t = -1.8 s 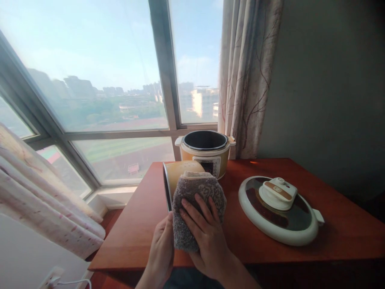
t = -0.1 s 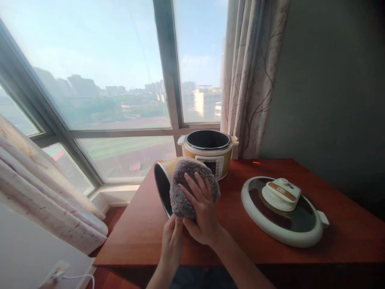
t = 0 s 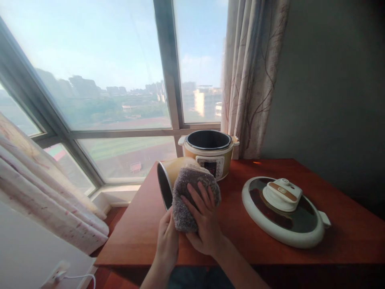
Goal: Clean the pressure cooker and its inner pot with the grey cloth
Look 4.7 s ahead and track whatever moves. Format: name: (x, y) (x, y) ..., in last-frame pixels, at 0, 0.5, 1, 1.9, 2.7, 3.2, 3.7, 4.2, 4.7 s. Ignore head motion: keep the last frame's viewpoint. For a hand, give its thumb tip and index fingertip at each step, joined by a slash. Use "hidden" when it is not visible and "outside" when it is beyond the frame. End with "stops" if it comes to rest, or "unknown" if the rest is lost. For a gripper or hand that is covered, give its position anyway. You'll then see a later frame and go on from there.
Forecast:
grey cloth: (195, 197) (206, 200) (198, 173) (195, 172) (198, 193) (193, 176) (197, 179) (202, 183) (194, 189)
golden inner pot: (182, 191) (190, 195) (192, 203) (192, 200) (187, 190) (185, 188) (181, 186) (180, 188) (175, 198)
left hand: (180, 209)/(186, 203) (183, 202)/(193, 203) (188, 214)/(194, 231) (189, 236)/(198, 234) (182, 207)/(181, 218) (181, 217)/(187, 217) (189, 216)/(195, 218) (197, 218)/(199, 230) (189, 227)/(192, 221)
right hand: (189, 226)/(181, 197) (196, 224)/(190, 198) (178, 169)/(178, 167) (176, 171)/(173, 167) (189, 221)/(181, 195) (183, 186)/(176, 168) (188, 199)/(183, 175) (193, 203)/(192, 178) (185, 211)/(180, 183)

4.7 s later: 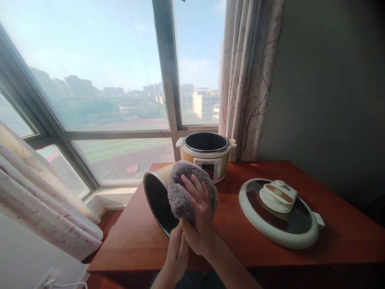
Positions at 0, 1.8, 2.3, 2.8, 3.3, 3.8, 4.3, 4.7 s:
grey cloth: (191, 192) hidden (216, 208) (210, 173) (192, 215) (208, 198) (208, 185) (209, 174)
golden inner pot: (173, 201) (168, 214) (171, 211) (180, 214) (177, 206) (174, 203) (171, 207) (175, 208)
left hand: (186, 230)/(189, 224) (146, 227)/(147, 214) (149, 224)/(151, 212) (159, 220)/(165, 215) (157, 203)/(161, 195) (153, 203)/(153, 193) (148, 213)/(146, 202) (154, 218)/(155, 205)

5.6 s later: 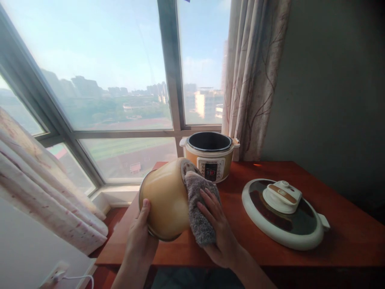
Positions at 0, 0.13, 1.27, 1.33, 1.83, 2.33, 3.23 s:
grey cloth: (202, 207) (207, 200) (205, 171) (207, 172) (217, 206) (214, 199) (208, 186)
golden inner pot: (171, 199) (170, 200) (182, 203) (180, 203) (172, 203) (169, 202) (176, 203)
left hand: (152, 201)/(154, 191) (151, 201)/(151, 191) (163, 206)/(165, 199) (161, 207)/(164, 201) (147, 204)/(149, 196) (155, 207)/(157, 198) (157, 205)/(158, 199)
right hand: (199, 238)/(196, 205) (206, 218)/(207, 193) (204, 173)/(195, 165) (207, 169)/(199, 165) (220, 195)/(212, 196) unknown

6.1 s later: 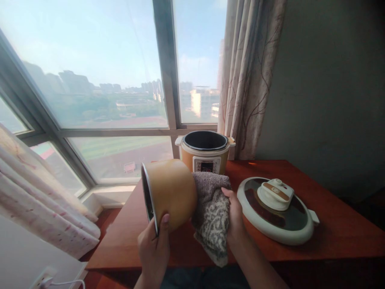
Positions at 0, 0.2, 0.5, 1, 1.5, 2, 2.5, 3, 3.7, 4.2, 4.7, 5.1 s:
grey cloth: (212, 213) (208, 216) (204, 220) (206, 218) (205, 220) (205, 226) (207, 230) stops
golden inner pot: (169, 195) (159, 194) (151, 194) (160, 193) (158, 195) (156, 191) (166, 152) (193, 160) (207, 135) (205, 127) (204, 134) (205, 137)
left hand: (166, 215)/(170, 219) (156, 215)/(159, 220) (146, 215)/(148, 219) (154, 214)/(156, 214) (154, 213)/(156, 215) (153, 213)/(156, 217) (178, 181)/(172, 189) (202, 196)/(191, 200) (179, 122)/(175, 125) (185, 116)/(183, 116) unknown

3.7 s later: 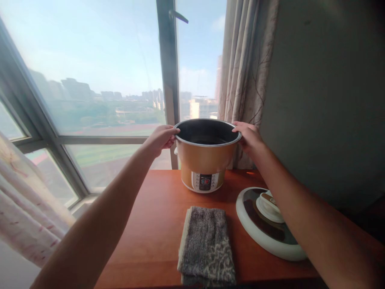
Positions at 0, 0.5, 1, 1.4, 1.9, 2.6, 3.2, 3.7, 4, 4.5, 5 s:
golden inner pot: (208, 146) (205, 137) (204, 144) (204, 147) (205, 152) (206, 156) stops
pressure cooker lid: (277, 220) (277, 220) (277, 220) (277, 220) (277, 220) (277, 220) (277, 220) (275, 219) (276, 219) (279, 210) (244, 156)
left hand: (181, 132)/(176, 135) (185, 126)/(184, 126) unknown
right hand: (232, 131)/(231, 123) (225, 127)/(225, 121) (223, 138)/(223, 132) (224, 146)/(223, 140) (225, 152)/(223, 147) (227, 155)/(224, 151) (228, 151)/(230, 149) (262, 194)/(266, 191) (260, 198)/(267, 196) (272, 185)/(276, 186) (239, 133)/(246, 132)

